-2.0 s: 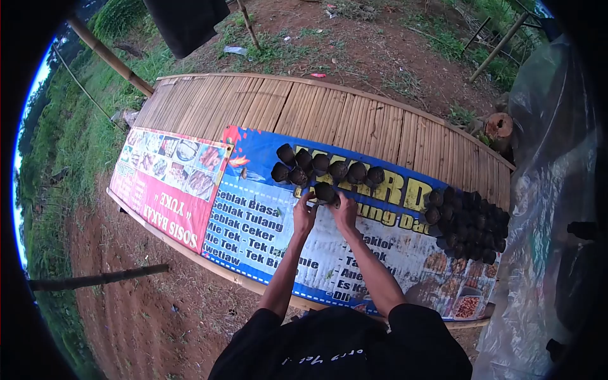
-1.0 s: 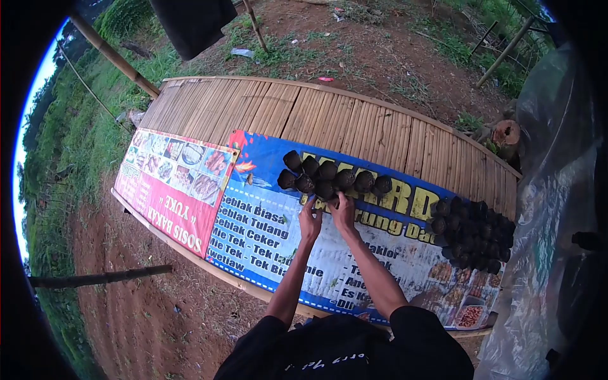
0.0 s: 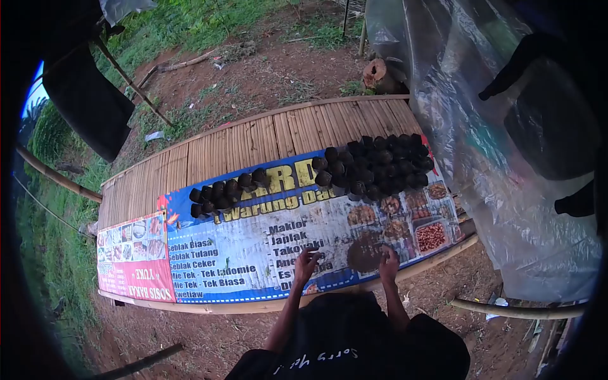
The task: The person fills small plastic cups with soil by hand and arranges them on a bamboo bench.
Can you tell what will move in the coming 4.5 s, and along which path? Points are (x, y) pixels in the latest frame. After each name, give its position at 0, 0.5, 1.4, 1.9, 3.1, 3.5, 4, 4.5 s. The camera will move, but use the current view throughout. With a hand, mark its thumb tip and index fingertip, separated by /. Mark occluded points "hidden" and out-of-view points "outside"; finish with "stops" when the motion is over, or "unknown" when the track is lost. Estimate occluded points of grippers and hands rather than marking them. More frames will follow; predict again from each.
small black plastic seedling cup: (418, 180) (418, 180) (426, 192) (381, 242) (372, 241) (368, 243) stops
small flat wooden stick: (380, 225) (380, 225) (380, 225) (380, 225) (384, 215) (372, 241) (370, 243) (373, 237)
left hand: (318, 254)/(317, 250) (355, 253)/(353, 248) (351, 257)/(348, 253) (375, 241)/(366, 243) (362, 241)/(359, 237) (363, 255)/(360, 235) (363, 250)/(361, 235) (361, 247)/(363, 234)
right hand: (386, 253)/(385, 245) (392, 189)/(396, 194) (432, 195)/(430, 196) (386, 237)/(387, 241) (389, 223)/(395, 214) (378, 241)/(378, 237) (373, 246)/(373, 242) (375, 238)/(376, 235)

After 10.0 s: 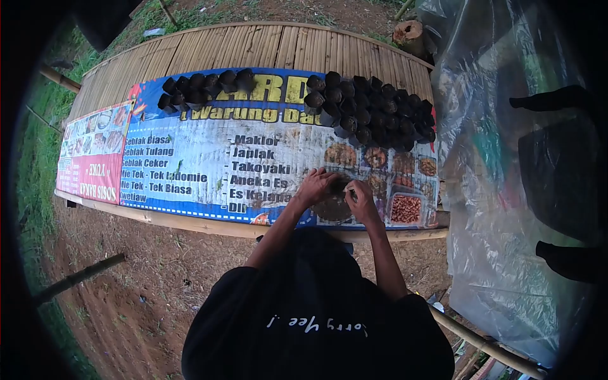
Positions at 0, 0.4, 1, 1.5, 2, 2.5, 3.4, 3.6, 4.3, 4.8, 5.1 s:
left hand: (335, 193)/(340, 177) (333, 194)/(339, 177) (334, 193)/(339, 179) (331, 197)/(338, 178) (319, 196)/(330, 175) (322, 199)/(332, 178) (332, 198)/(338, 178) (333, 196)/(338, 177) (329, 195)/(334, 177) stops
right hand: (348, 191)/(350, 188) (348, 192)/(350, 188) (346, 187)/(347, 185) (350, 189)/(353, 187) (387, 197)/(390, 193) (406, 212)/(408, 206) (373, 200)/(373, 196) (348, 194)/(351, 192) (339, 193)/(339, 190) (345, 187)/(362, 181) (335, 190)/(350, 184)

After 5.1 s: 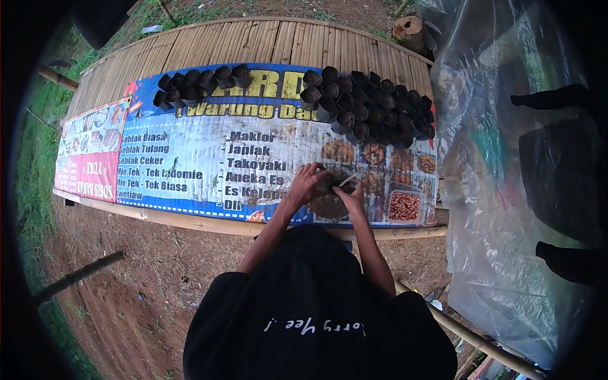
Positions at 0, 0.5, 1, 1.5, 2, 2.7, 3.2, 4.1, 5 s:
small flat wooden stick: (347, 180) (347, 180) (350, 177) (380, 168) (376, 178) stops
left hand: (324, 193)/(329, 175) (325, 194)/(329, 174) (325, 195)/(331, 175) (327, 196)/(331, 175) (333, 185)/(323, 182) (325, 183)/(323, 182) (320, 181)/(316, 177) (322, 182)/(317, 178) (326, 185)/(322, 182)
right hand: (332, 187)/(348, 180) (331, 187)/(347, 180) (344, 180)/(350, 180) (388, 174)/(391, 174) (350, 189)/(355, 195) (347, 189)/(348, 193) (337, 194)/(334, 190) (332, 197)/(338, 198) (341, 188)/(347, 190)

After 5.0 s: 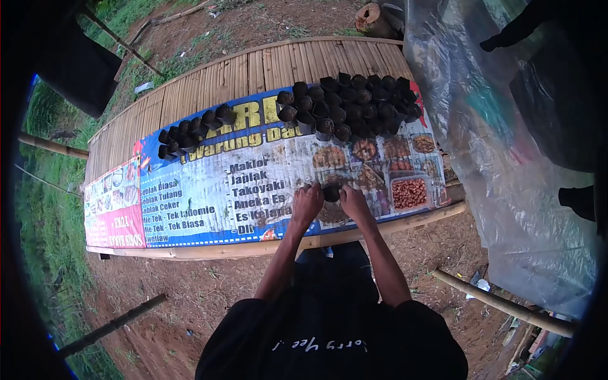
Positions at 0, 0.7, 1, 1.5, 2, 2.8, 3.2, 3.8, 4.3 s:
small black plastic seedling cup: (332, 192) (333, 194) (341, 193) (344, 193) (347, 192) (337, 198) (336, 197) (340, 198) (344, 197)
left hand: (321, 192)/(317, 190) (323, 193)/(321, 192) (330, 192)/(328, 190) (334, 192)/(332, 189) (343, 189)/(341, 181) (330, 201)/(325, 198) (328, 198)/(323, 195) (329, 201)/(327, 199) (333, 198)/(331, 197)
right hand: (337, 191)/(344, 192) (343, 190)/(348, 192) (349, 190)/(354, 192) (353, 190)/(357, 192) (343, 198)/(348, 211) (345, 197)/(358, 200) (343, 198)/(349, 200) (348, 198)/(353, 199) (353, 196)/(357, 198)

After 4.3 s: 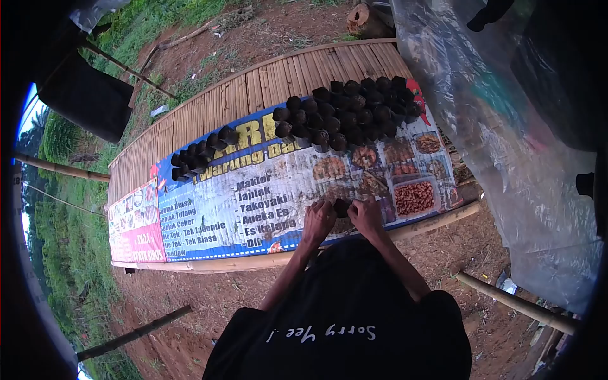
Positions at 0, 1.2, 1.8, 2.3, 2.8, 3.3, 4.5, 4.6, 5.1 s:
left hand: (331, 209)/(329, 208) (335, 207)/(329, 206) (336, 205)/(334, 203) (339, 208)/(336, 206) (338, 208)/(335, 206) (339, 203)/(336, 198) (340, 201)/(333, 198) (342, 199)/(334, 194) (339, 201)/(334, 200)

